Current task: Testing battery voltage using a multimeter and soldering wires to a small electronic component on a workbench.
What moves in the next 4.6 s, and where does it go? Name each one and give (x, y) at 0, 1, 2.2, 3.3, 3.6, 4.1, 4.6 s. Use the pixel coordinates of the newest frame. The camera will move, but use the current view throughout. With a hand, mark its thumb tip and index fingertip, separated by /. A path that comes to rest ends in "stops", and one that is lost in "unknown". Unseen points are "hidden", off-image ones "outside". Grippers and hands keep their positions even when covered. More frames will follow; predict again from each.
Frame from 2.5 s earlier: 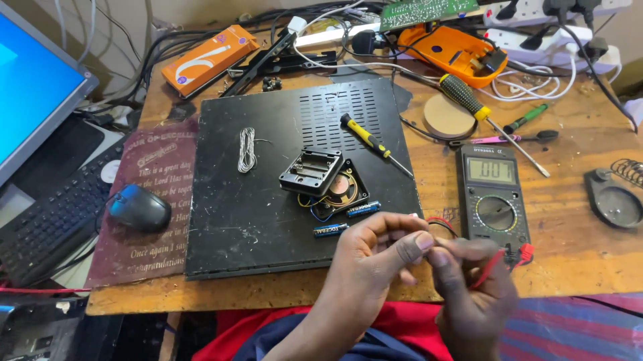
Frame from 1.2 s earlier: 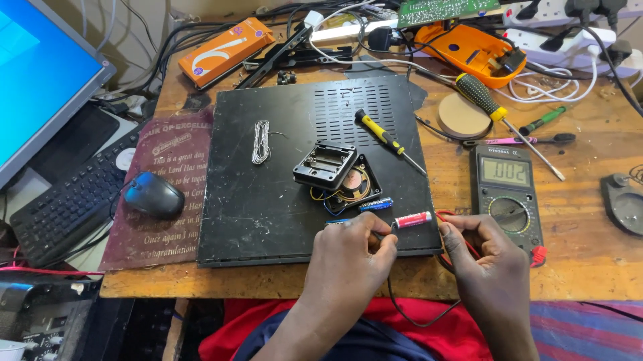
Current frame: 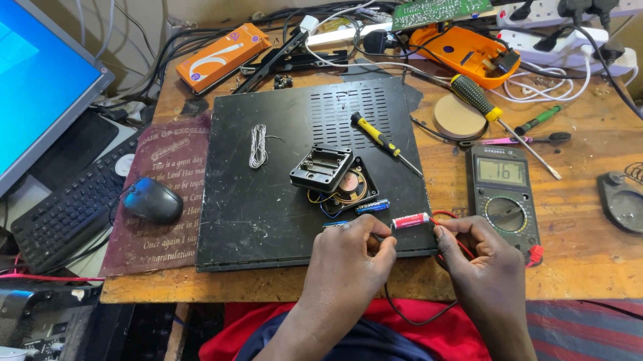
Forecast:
red AA battery: (410, 221) (410, 221) (414, 213) (243, 152) (241, 145) (244, 159) (280, 159)
blue AA battery: (336, 224) (336, 224) hidden (312, 247) (295, 255) (307, 253) (352, 225)
blue AA battery: (373, 207) (373, 207) hidden (338, 230) hidden hidden hidden
red multimeter probe: (457, 241) (472, 216) hidden hidden hidden hidden hidden
black multimeter probe: (380, 237) (387, 228) (501, 182) hidden hidden hidden hidden
left hand: (391, 241)/(388, 239) (388, 236)/(385, 227) (415, 219)/(403, 213) (250, 160)/(237, 150) (245, 155)/(234, 144) (253, 177)/(256, 169) (334, 191)/(288, 166)
right hand: (440, 232)/(437, 235) (466, 228)/(481, 210) (472, 197)/(508, 171) (338, 239)/(325, 224) (312, 249)/(299, 243) (321, 249)/(306, 244) (359, 228)/(355, 216)

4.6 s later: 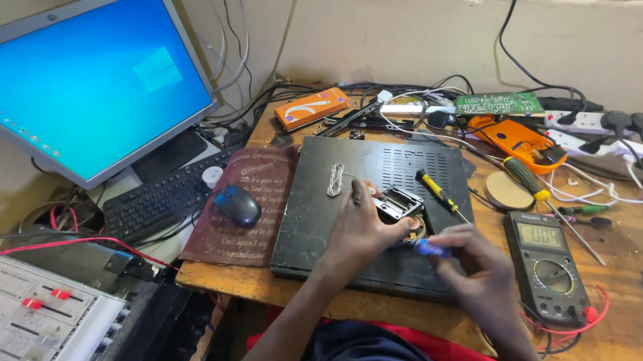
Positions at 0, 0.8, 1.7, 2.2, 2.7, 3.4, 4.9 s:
red AA battery: (372, 191) (371, 202) (371, 207) (372, 204) (377, 207) (380, 207) hidden
blue AA battery: (432, 250) (406, 201) (407, 199) (404, 198) (408, 205) (410, 202) hidden
left hand: (413, 223)/(375, 198) (409, 226)/(379, 203) (415, 226)/(382, 206) (414, 229)/(383, 203) (416, 227)/(385, 206) (418, 229)/(388, 208) (401, 221)/(368, 160)
right hand: (430, 258)/(429, 246) (406, 210)/(415, 199) (410, 212)/(429, 196) (433, 191)/(432, 196) (406, 191)/(410, 181) (417, 189)/(420, 176) (382, 216)/(380, 207)

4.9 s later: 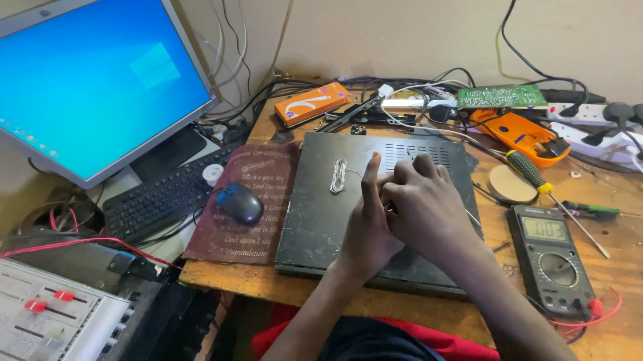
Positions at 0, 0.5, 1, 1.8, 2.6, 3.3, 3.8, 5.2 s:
red AA battery: hidden hidden (413, 177) (403, 192) (402, 198) (407, 186) (409, 183) (415, 186)
blue AA battery: hidden hidden (413, 197) hidden (407, 188) (417, 182) (419, 180) (424, 184)
blue AA battery: hidden hidden (422, 196) (425, 197) (416, 185) (428, 181) (430, 179) (436, 185)
black battery holder casing: hidden hidden (406, 201) (405, 195) (407, 191) (415, 184) (416, 183) (421, 186)
left hand: (409, 218)/(376, 156) (413, 222)/(373, 154) (423, 223)/(374, 156) (421, 218)/(380, 160) (417, 215)/(397, 186) (381, 209)/(360, 177) (404, 234)/(391, 220) (393, 216)/(388, 198)
right hand: (389, 213)/(387, 203) (390, 210)/(388, 201) (421, 184)/(427, 177) (414, 200)/(404, 188) (410, 172)/(410, 155) (410, 167)/(412, 151) (420, 162)/(414, 153) (428, 167)/(424, 155)

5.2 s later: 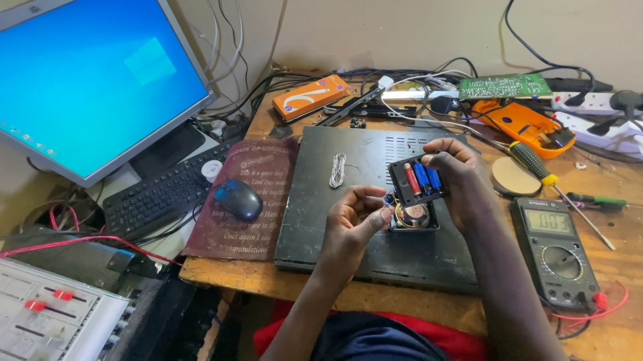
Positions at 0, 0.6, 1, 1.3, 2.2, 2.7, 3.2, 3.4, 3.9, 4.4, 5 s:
red AA battery: (412, 179) (401, 177) (385, 176) (387, 174) (385, 172) (384, 172) (384, 172) (383, 172) (360, 184) (354, 193) (365, 192)
blue AA battery: (422, 176) (412, 174) (393, 170) (396, 168) (394, 167) (394, 168) (393, 168) (393, 168) (362, 176) (355, 185) (365, 186)
blue AA battery: (434, 178) (423, 173) (403, 166) (407, 164) (405, 163) (404, 164) (403, 163) (402, 163) (368, 168) (358, 178) (367, 181)
black battery holder casing: (418, 179) (411, 176) (396, 172) (398, 171) (397, 169) (396, 170) (395, 169) (395, 170) (364, 178) (358, 188) (366, 187)
left hand: (389, 211)/(384, 191) (379, 207)/(377, 192) (377, 212)/(376, 197) (373, 207)/(375, 197) (369, 205)/(373, 194) (369, 207)/(372, 198) (368, 206)/(371, 196) (367, 208)/(371, 197) (362, 215)/(367, 206) (363, 215)/(368, 208) (378, 214)/(381, 207)
right hand: (426, 160)/(422, 147) (434, 155)/(420, 143) (409, 146)/(400, 135) (412, 143)/(404, 135) (412, 142)/(404, 136) (412, 144)/(404, 138) (410, 142)/(402, 137) (409, 143)/(402, 137) (359, 148)/(355, 152) (352, 166)/(351, 163) (389, 212)/(384, 209)

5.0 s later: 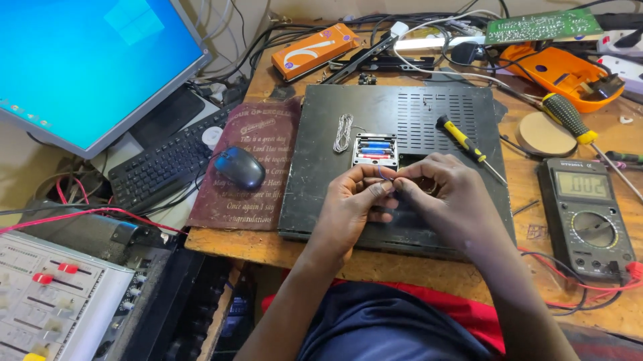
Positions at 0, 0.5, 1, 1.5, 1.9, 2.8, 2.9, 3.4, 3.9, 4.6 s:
red AA battery: (375, 156) (375, 156) (375, 156) (375, 156) (375, 156) (375, 156) (375, 156) (388, 168) (384, 172) (391, 167)
blue AA battery: (375, 151) (375, 151) (375, 151) (375, 151) (375, 151) (375, 151) (375, 151) (391, 161) (379, 164) (391, 161)
blue AA battery: (377, 145) (377, 145) (377, 145) (377, 145) (377, 145) (377, 145) (377, 145) (396, 156) (381, 157) (395, 152)
black battery holder casing: (375, 152) (375, 152) (375, 152) (375, 152) (375, 152) (375, 152) (375, 152) (392, 164) (381, 164) (393, 161)
black casing with round speaker: (422, 178) (422, 178) (419, 174) (425, 175) (424, 175) (431, 180) (435, 185) (441, 198) (439, 192) (446, 184)
left hand: (390, 183)/(394, 176) (377, 191)/(364, 174) (379, 193)/(381, 187) (377, 191)/(384, 191) (376, 193)/(380, 193) (371, 192)/(375, 192) (372, 192)/(377, 191) (383, 203)/(385, 199) (378, 199)/(382, 196) (376, 195)/(378, 192)
right hand: (402, 181)/(397, 178) (396, 183)/(399, 187) (416, 179)/(417, 180) (444, 174)/(440, 173) (445, 174)/(439, 173) (434, 207)/(447, 147) (437, 212)/(453, 153) (445, 227)/(448, 172) (441, 208)/(454, 156) (449, 200)/(454, 157)

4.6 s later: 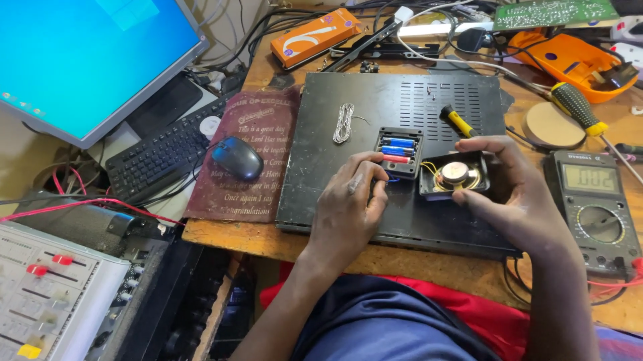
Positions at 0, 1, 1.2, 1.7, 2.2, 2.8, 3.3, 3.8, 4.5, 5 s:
black battery holder casing: (398, 152) (396, 142) (407, 144) (404, 154) (390, 159) (390, 158) (390, 158) (390, 154) (388, 159) (382, 156)
left hand: (379, 188)/(381, 184) (374, 181)/(380, 178) (378, 173)/(386, 172) (378, 170)/(386, 170) (356, 184)/(361, 182) (361, 188)/(361, 190) (370, 182)/(377, 183) (371, 179)/(383, 178) (361, 166)/(363, 162) (354, 170)/(355, 154)
right hand: (455, 193)/(462, 148) (399, 169)/(402, 96) (392, 138)/(401, 99) (383, 119)/(403, 128) (370, 118)/(386, 130) (398, 116)/(399, 117) (398, 179)/(393, 158) (388, 175)/(384, 170) (380, 129)/(374, 121) (360, 121)/(353, 119)

